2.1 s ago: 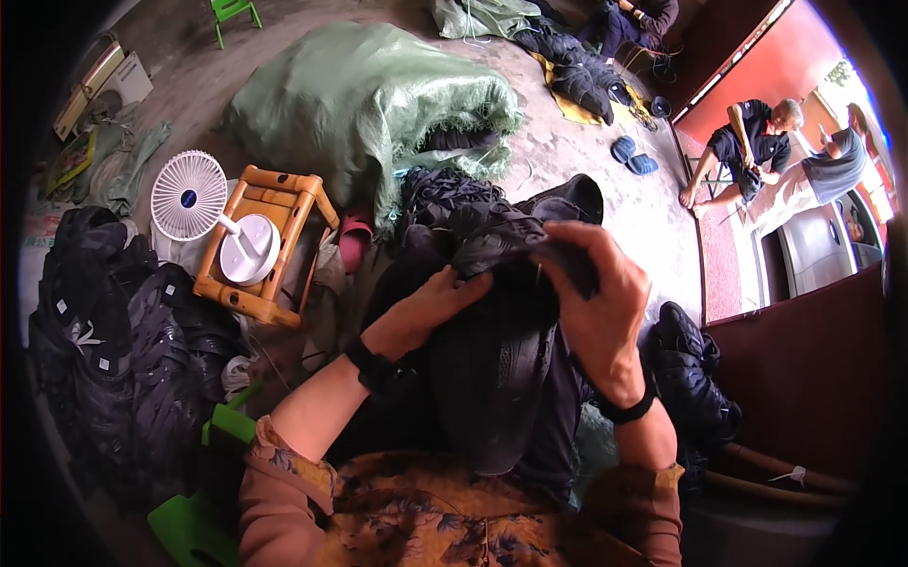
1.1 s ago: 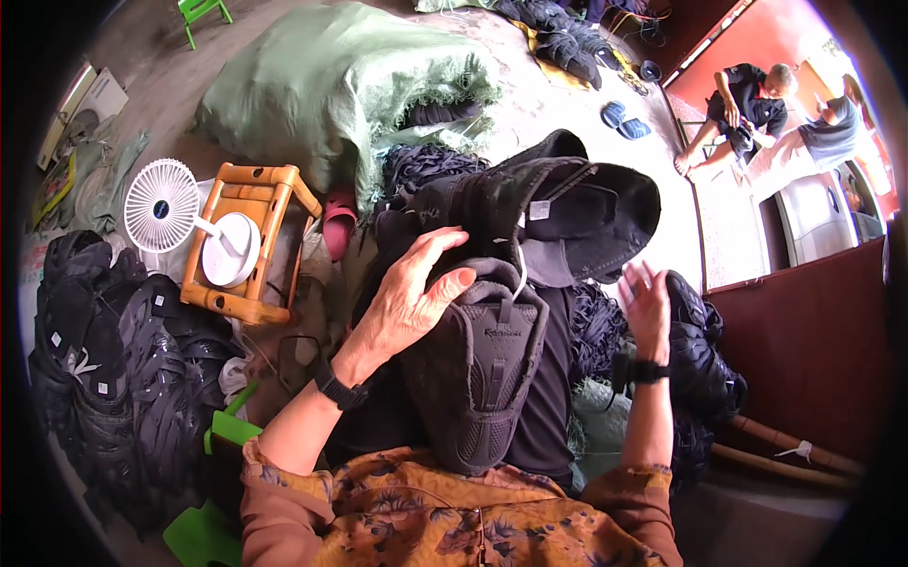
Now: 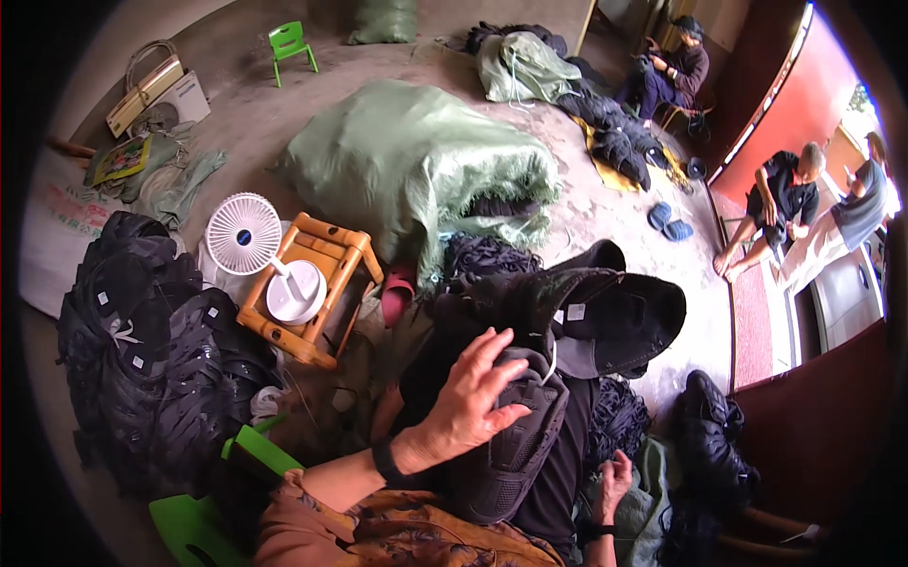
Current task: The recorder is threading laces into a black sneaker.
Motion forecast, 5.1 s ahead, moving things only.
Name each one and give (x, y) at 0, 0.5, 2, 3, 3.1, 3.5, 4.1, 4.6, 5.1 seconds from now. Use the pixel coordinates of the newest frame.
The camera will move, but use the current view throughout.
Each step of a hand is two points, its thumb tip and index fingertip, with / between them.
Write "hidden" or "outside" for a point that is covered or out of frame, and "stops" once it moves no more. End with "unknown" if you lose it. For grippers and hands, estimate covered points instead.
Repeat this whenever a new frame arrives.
black sneaker upper: (511, 425) (501, 467) (501, 467) (501, 467) (501, 467) (501, 467) (501, 458) stops
black shoelace: (607, 456) (568, 534) (519, 536) (512, 479) (511, 473) (511, 467) stops
left hand: (521, 410)/(525, 362) (521, 542)/(557, 518) (528, 528)/(552, 516) (402, 460)/(411, 469) (435, 462)/(444, 467) (494, 467)/(498, 460) (496, 473)/(498, 462) (497, 465)/(499, 457) (496, 464)/(499, 456)
right hand: (609, 461)/(618, 450) (598, 526)/(599, 507) (551, 487)/(542, 488) (656, 492)/(649, 482) (582, 491)/(578, 478) (526, 475)/(532, 472) (522, 477)/(527, 476) (525, 466)/(525, 466) (524, 463)/(524, 466)

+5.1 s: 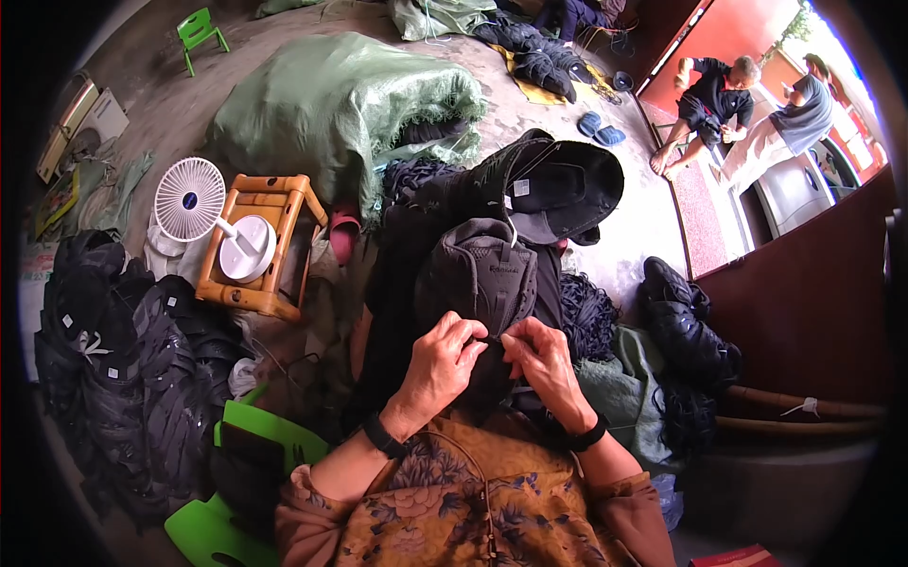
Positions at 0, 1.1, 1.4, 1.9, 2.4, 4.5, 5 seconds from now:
right hand: (506, 338)/(508, 344) (496, 334)/(504, 336) (510, 339)/(510, 344) (491, 333)/(496, 340) (491, 339)/(506, 340) (802, 410)/(804, 400) (616, 319)/(615, 314)

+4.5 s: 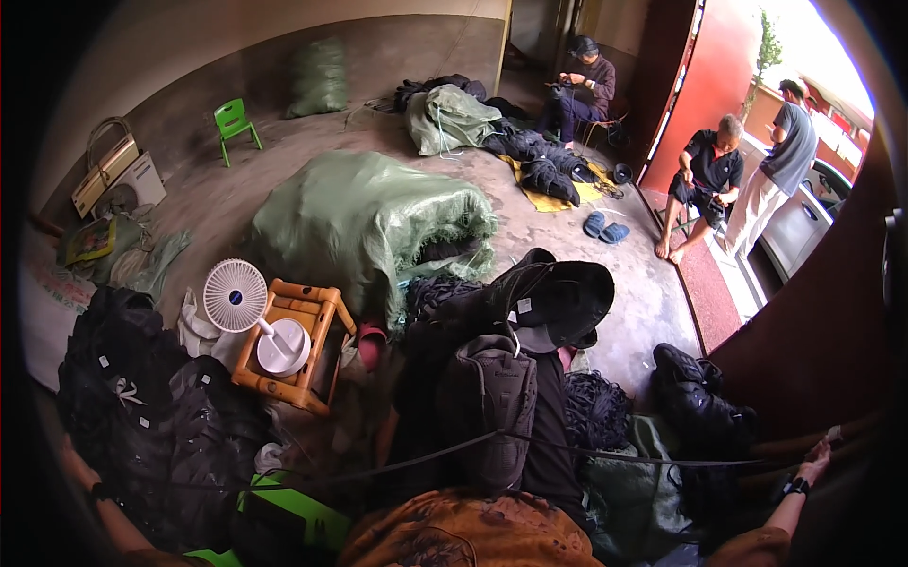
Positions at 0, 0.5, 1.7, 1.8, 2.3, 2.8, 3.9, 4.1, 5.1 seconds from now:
left hand: (70, 428)/(74, 426) (351, 436)/(355, 441) (469, 434)/(465, 430) (468, 434)/(463, 430) (464, 432)/(463, 427) (473, 438)/(474, 440) (485, 435)/(481, 433) stops
right hand: (826, 441)/(827, 431) (614, 407)/(613, 403) (524, 437)/(531, 436) (526, 439)/(528, 436) (521, 447)/(522, 445) (516, 442)/(528, 438) (520, 448)/(528, 434) (519, 436)/(529, 427) (512, 406)/(507, 402)

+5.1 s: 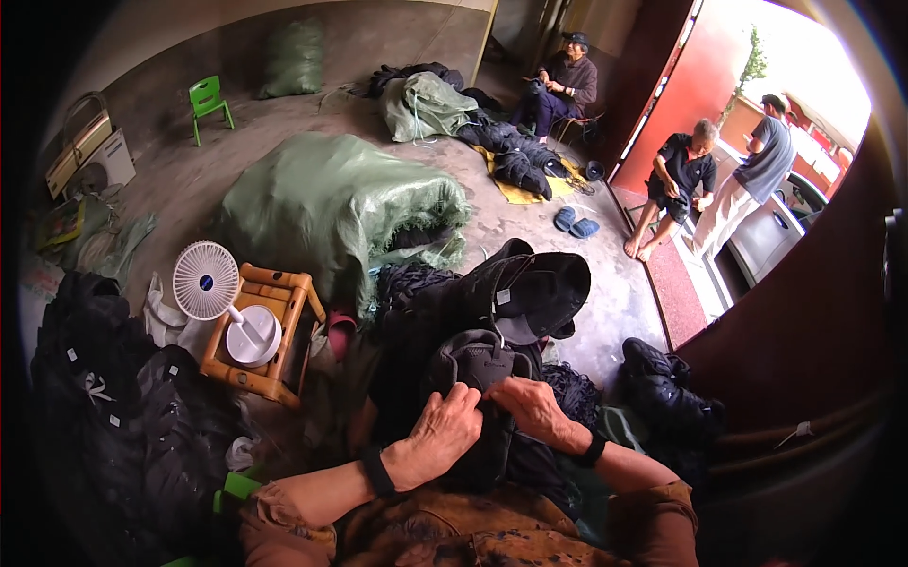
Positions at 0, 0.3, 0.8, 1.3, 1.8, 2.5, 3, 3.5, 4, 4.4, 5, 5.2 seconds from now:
black shoelace: (490, 411) (485, 417) (491, 420) (528, 421) (481, 400) (555, 393) (519, 414) (512, 420) (523, 345) (557, 328) (568, 306) (466, 400)
left hand: (464, 426)/(463, 423) (465, 424)/(462, 422) (461, 425)/(460, 423) (465, 420)/(463, 415) (490, 374)/(491, 378) (491, 453)/(498, 396) (488, 456)/(491, 401) (488, 453)/(480, 388) (487, 451)/(479, 386) (460, 417)/(473, 380) (457, 378)/(462, 383) (363, 342)/(375, 339)
right hand: (497, 398)/(491, 394) (505, 427)/(484, 412) (508, 417)/(499, 412) (665, 361)/(660, 357) (506, 402)/(490, 394) (722, 325)/(717, 323) (653, 350)/(641, 351) (552, 406)/(548, 420) (603, 219)/(583, 220) (696, 183)/(653, 177) (815, 200)/(804, 186) (811, 319)/(807, 306)

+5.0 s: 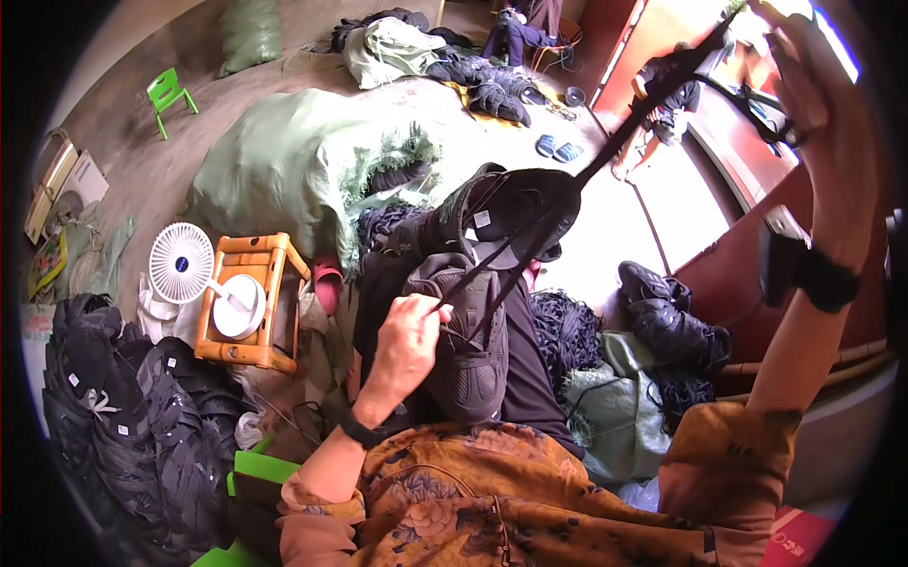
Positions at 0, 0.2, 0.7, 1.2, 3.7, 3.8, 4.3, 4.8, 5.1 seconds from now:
black shoelace: (546, 220) (451, 336) (426, 346) (470, 347) (474, 351) (477, 351) (482, 352) (479, 354) (485, 359)
left hand: (434, 311)/(440, 317) (332, 288)/(344, 282) (113, 297)/(120, 292) (138, 368)/(142, 354) (444, 355)/(444, 353) (447, 358)/(450, 353) (445, 355)/(448, 351) (452, 364)/(462, 346) (467, 365)/(472, 360)
right hand: (812, 116)/(799, 99) (813, 245)/(809, 232) (582, 308)/(577, 313) (510, 347)/(511, 350) (501, 343)/(506, 346) (500, 343)/(506, 346) (506, 346)/(500, 334) (487, 347)/(495, 343) (489, 345)/(498, 339)

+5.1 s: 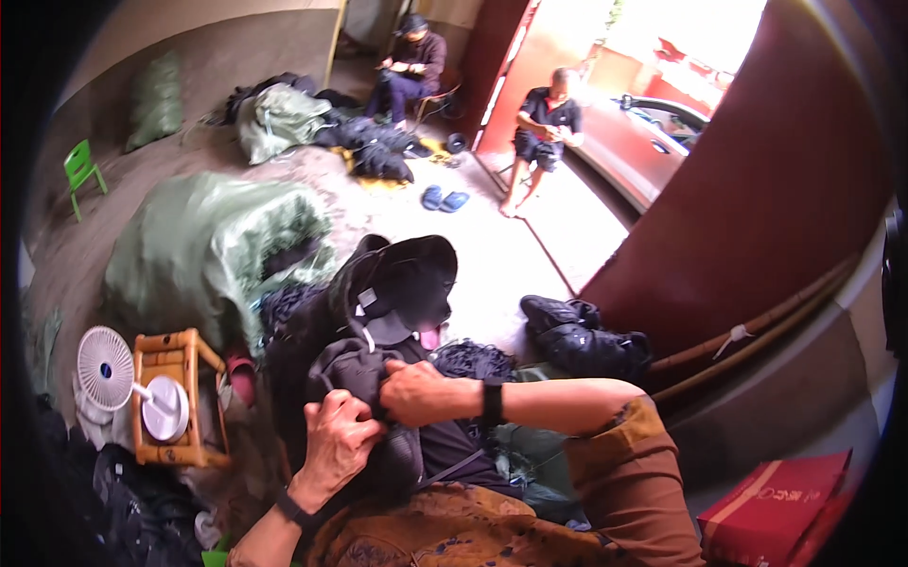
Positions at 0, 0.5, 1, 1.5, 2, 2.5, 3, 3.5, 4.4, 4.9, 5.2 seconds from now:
black sneaker upper: (369, 404) (370, 409) (365, 410) (362, 408) (362, 410) (365, 412) (369, 415) (356, 417) (365, 414) stops
black shoelace: (397, 428) (414, 403) (443, 394) (414, 399) (450, 313) (411, 394) (376, 420) (363, 407) (467, 367) (441, 386) (417, 403)
left hand: (379, 439)/(382, 434) (388, 437)/(387, 434) (388, 437)/(386, 432) (398, 432)/(396, 423) (397, 440)/(393, 403) (346, 441)/(346, 422) (354, 429)/(342, 428) (366, 390)/(358, 391) (345, 434)/(348, 432) (352, 390)/(348, 375) (354, 438)/(359, 425)
right hand: (398, 414)/(405, 406) (454, 296)/(442, 298) (581, 292)/(575, 296) (435, 385)/(438, 394) (542, 185)/(533, 190) (450, 370)/(442, 365) (387, 407)/(383, 407) (368, 398)/(361, 406) (746, 145)/(735, 132) unknown

